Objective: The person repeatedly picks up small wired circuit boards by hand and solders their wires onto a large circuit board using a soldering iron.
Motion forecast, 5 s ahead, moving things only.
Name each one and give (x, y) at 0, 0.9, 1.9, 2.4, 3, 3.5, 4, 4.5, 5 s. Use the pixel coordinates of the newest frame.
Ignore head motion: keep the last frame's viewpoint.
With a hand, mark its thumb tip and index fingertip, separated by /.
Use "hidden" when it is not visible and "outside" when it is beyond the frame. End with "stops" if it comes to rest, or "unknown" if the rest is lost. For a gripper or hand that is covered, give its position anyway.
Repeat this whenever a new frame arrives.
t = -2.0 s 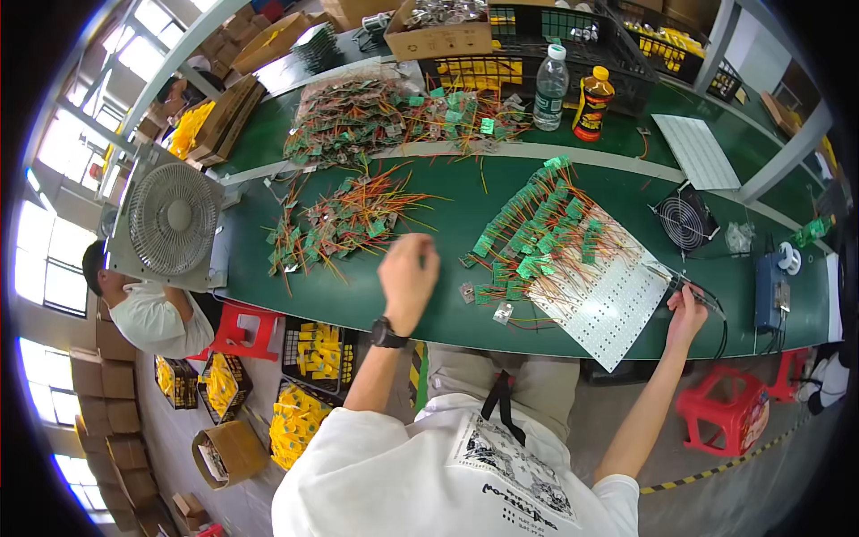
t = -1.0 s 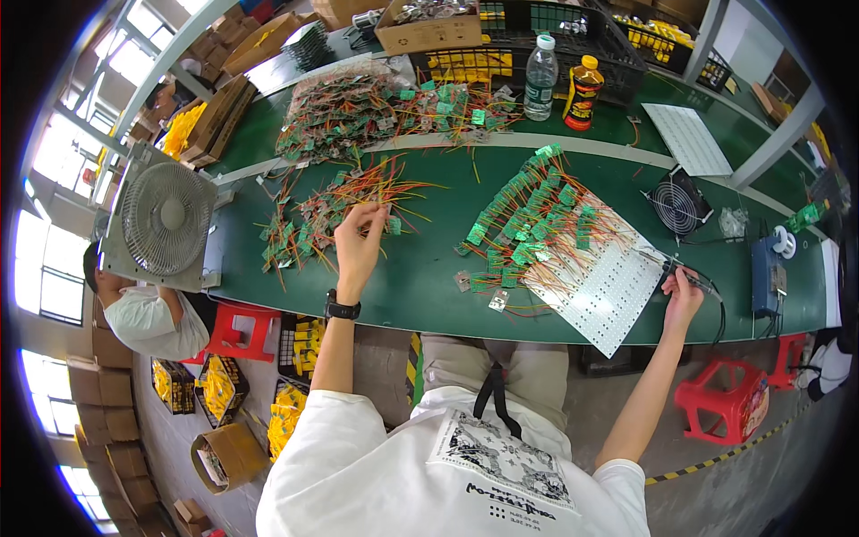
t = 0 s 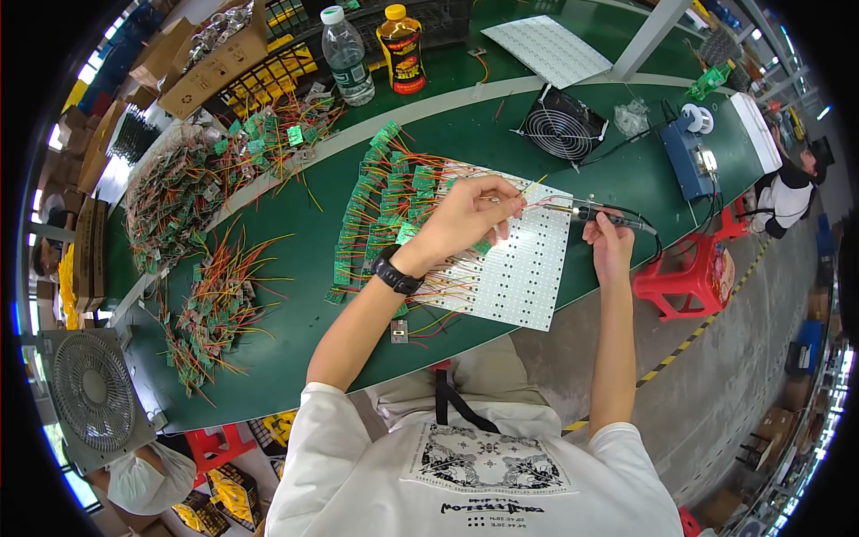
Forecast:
left hand: (518, 205)/(517, 211) (497, 218)/(494, 216) (497, 217)/(495, 215) (512, 222)/(507, 217) (511, 225)/(512, 218) (505, 222)/(504, 219) stops

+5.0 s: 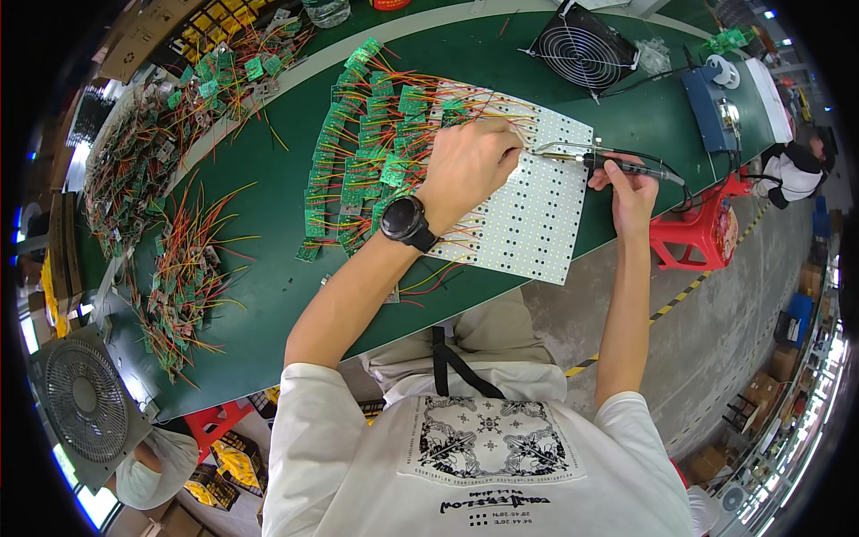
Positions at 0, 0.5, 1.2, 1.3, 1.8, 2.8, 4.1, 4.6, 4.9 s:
left hand: (516, 151)/(512, 150) (518, 150)/(513, 149) (269, 232)/(257, 231) (234, 271)/(224, 274) (216, 267)/(208, 267) (266, 254)/(263, 249) (516, 168)/(514, 169) (524, 170)/(519, 163) (512, 164)/(511, 155)

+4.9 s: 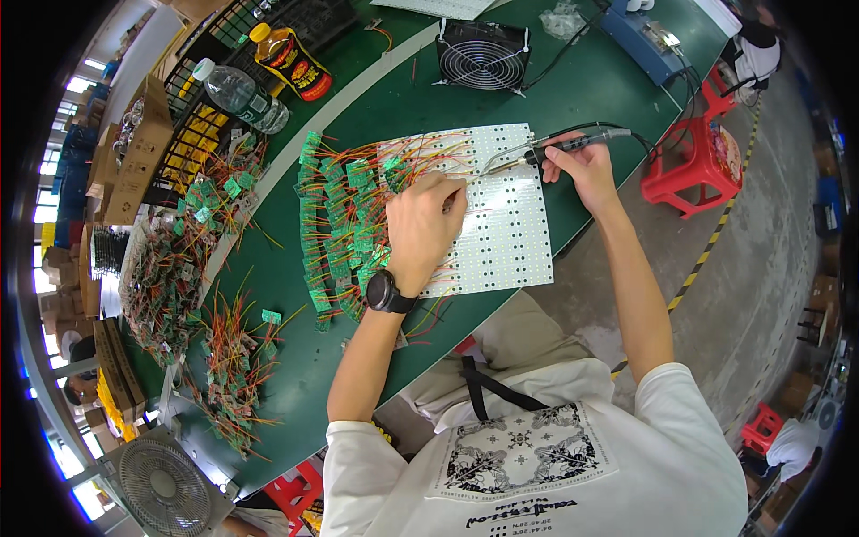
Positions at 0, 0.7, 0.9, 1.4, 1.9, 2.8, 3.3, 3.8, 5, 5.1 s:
left hand: (462, 192)/(459, 185) (460, 195)/(458, 189) (460, 195)/(458, 190) (459, 194)/(458, 189) (474, 197)/(466, 204) (465, 193)/(459, 192) (464, 194)/(458, 193) (469, 193)/(462, 193) (365, 302)/(367, 283) (326, 309)/(327, 288)
right hand: (548, 153)/(546, 145) (547, 155)/(544, 145) (547, 156)/(544, 146) (551, 151)/(548, 143) (553, 148)/(548, 141) (549, 159)/(544, 147) (549, 158)/(544, 148) (558, 152)/(552, 142) (559, 134)/(554, 127) (558, 134)/(552, 127)

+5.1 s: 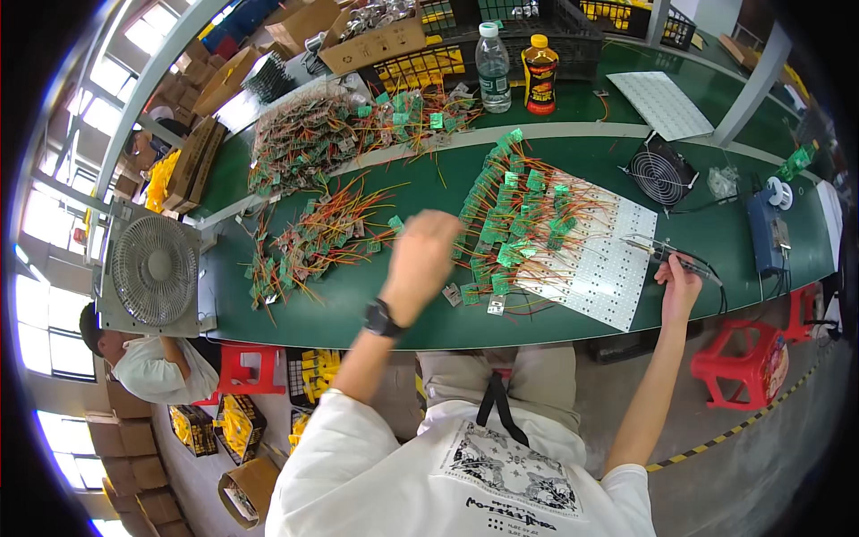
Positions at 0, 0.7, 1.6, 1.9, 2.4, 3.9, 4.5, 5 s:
small green wired circuit board: (396, 223) (356, 206) (413, 301) (419, 307) (469, 277) hidden hidden hidden
left hand: (454, 249)/(468, 236) (371, 211)/(367, 203) (405, 290)/(408, 291) (411, 295)/(415, 296) (460, 260)/(460, 254) (595, 243)/(592, 239) stops

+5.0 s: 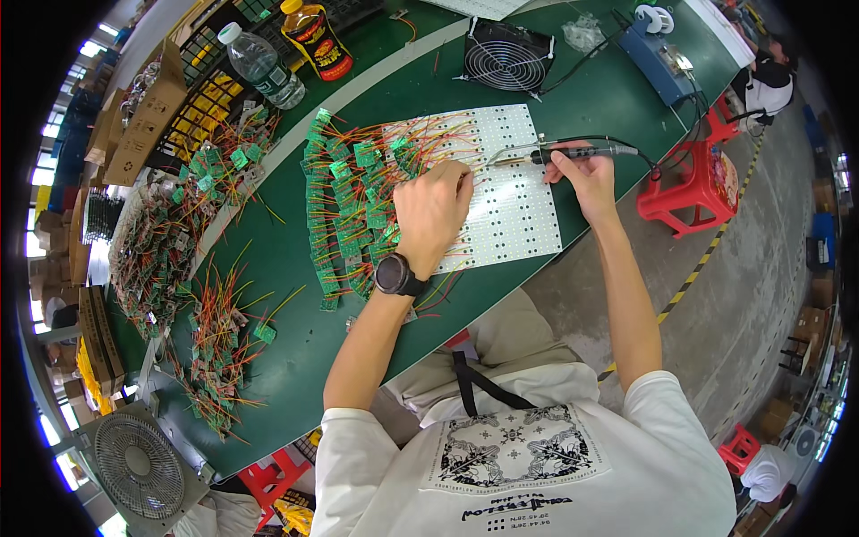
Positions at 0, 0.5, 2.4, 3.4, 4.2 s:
soldering iron: (557, 154) (562, 151) (558, 158) (570, 140) (562, 132)
large white circuit board: (476, 189) (476, 189) (476, 189) (473, 179) (472, 171)
right hand: (555, 156)/(553, 148) (563, 152)/(560, 143) (558, 158)/(555, 150) (568, 138)/(566, 134) (563, 128)/(558, 125)

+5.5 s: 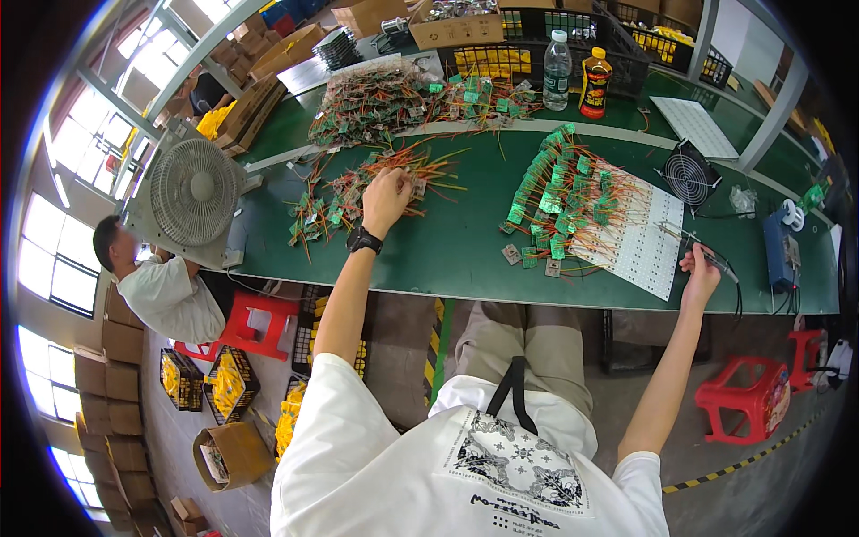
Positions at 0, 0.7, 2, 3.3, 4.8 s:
small green wired circuit board: (407, 192) (405, 172) (638, 196) hidden hidden
left hand: (409, 186)/(404, 177) (395, 163)/(387, 160) (651, 169)/(651, 177) (632, 232)/(629, 232) (638, 235)/(639, 228)

